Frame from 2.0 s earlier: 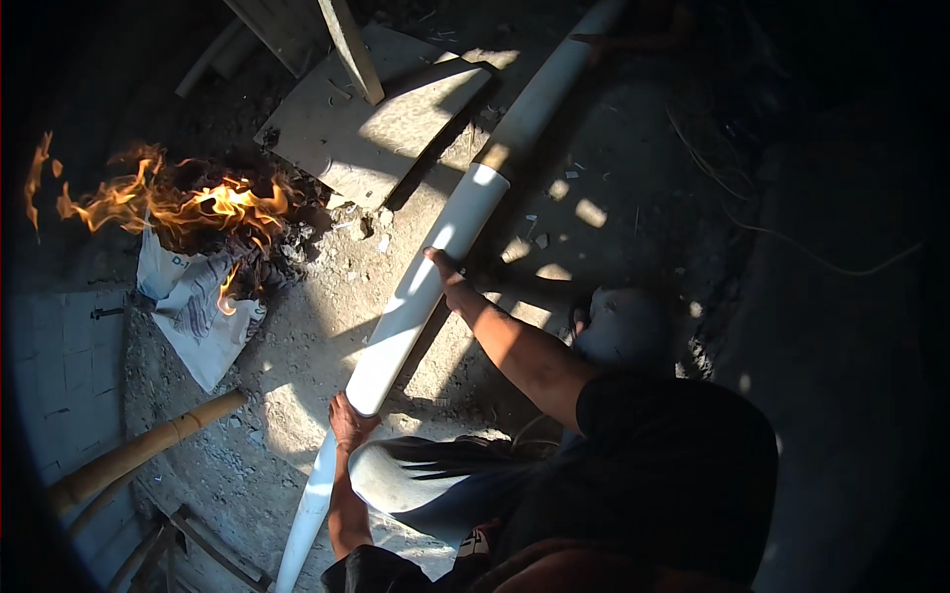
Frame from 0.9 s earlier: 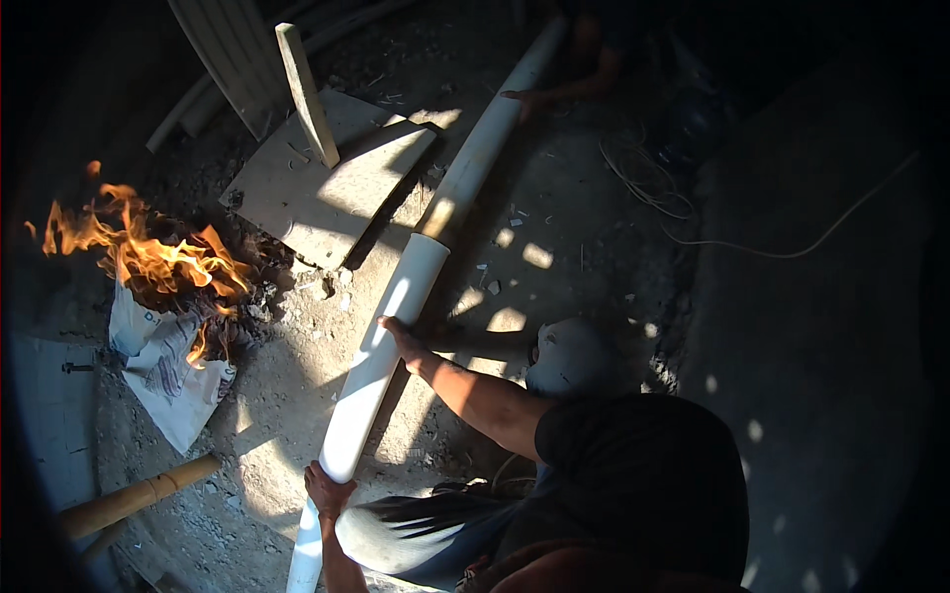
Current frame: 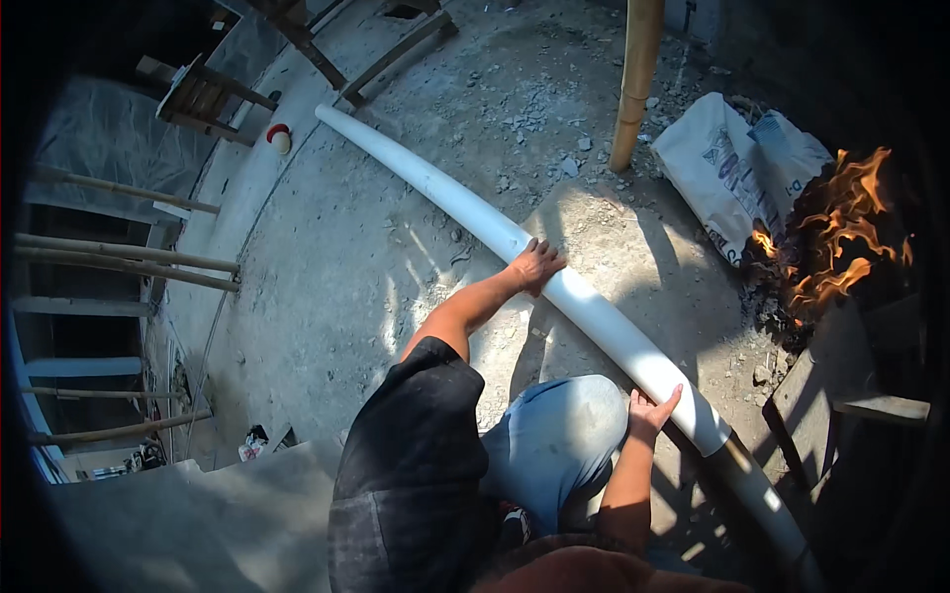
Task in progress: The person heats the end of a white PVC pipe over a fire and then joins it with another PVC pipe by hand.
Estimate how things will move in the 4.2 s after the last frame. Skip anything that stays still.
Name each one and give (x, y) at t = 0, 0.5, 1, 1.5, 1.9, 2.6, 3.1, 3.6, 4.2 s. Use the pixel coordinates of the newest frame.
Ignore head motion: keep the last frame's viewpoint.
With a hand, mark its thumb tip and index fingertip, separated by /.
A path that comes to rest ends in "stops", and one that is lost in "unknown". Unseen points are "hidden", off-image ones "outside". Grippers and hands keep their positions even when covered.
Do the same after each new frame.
long joined white PVC pipe: (572, 294) (544, 276) (458, 234) (359, 177) (320, 157) (342, 139) (345, 141) (333, 146) (301, 102)
left hand: (532, 290)/(563, 262) (480, 370)/(464, 335) (355, 497)/(329, 471) (270, 486)/(265, 467) (220, 407)/(222, 407) (208, 316)/(210, 326) (232, 189)/(237, 194) (307, 110)/(319, 119) (293, 93)/(307, 95)
right hand: (684, 386)/(666, 377) (604, 398)/(602, 406) (678, 500)/(680, 493) (432, 298)/(477, 280) (340, 198)/(370, 168) (352, 166)/(366, 141) (345, 163)/(363, 140) (332, 164)/(348, 142) (304, 118)/(316, 104)

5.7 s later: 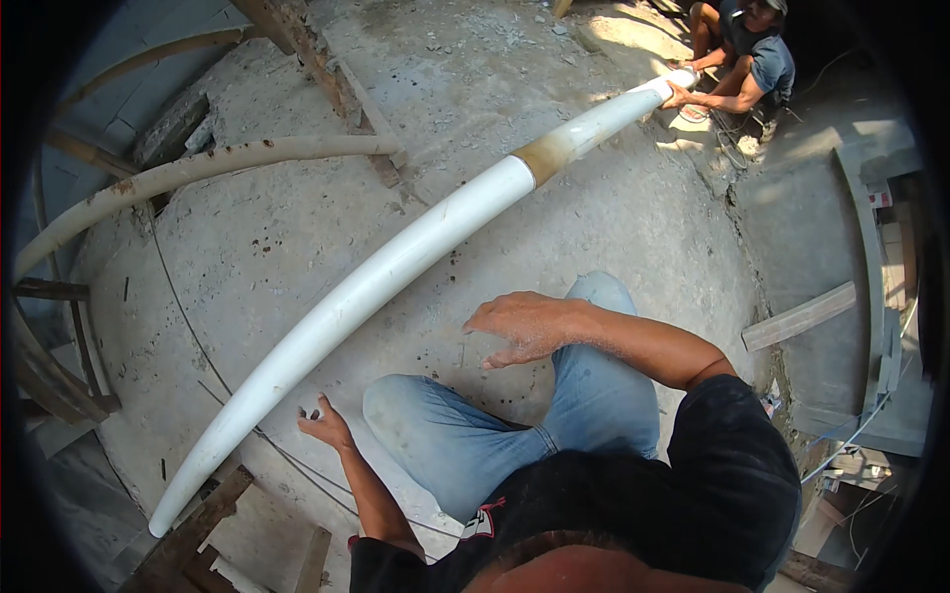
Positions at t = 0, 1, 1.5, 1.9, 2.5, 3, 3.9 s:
long joined white PVC pipe: (408, 255) (356, 346) (551, 193) stops
left hand: (321, 393)/(297, 408) (321, 374)/(340, 370) (354, 401)/(362, 402) (376, 434)/(374, 426) (348, 446)/(347, 438) (633, 415)/(651, 373) (554, 332)/(522, 298)
right hand: (491, 366)/(470, 329) (480, 357)/(473, 335) (475, 377)/(468, 356) (471, 387)/(466, 367) (470, 383)/(465, 366) (469, 385)/(462, 366) (461, 386)/(455, 366)

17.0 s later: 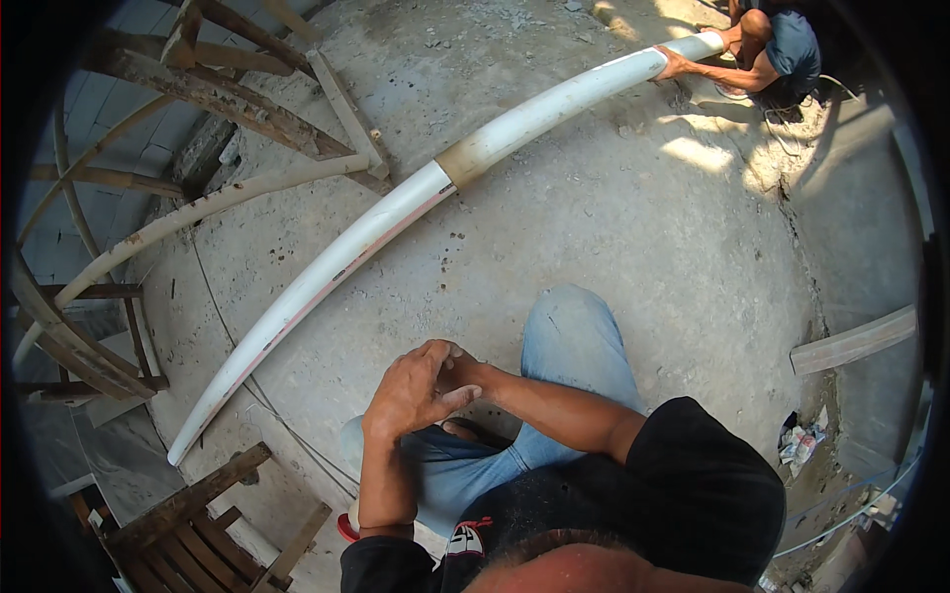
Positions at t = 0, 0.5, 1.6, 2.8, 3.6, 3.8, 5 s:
left hand: (471, 395)/(449, 359) (460, 406)/(437, 369) (406, 372)/(389, 347) (408, 360)/(385, 340) stops
right hand: (420, 381)/(417, 376) (462, 198)/(464, 168) (426, 399)/(414, 377) (425, 380)/(423, 365) stops

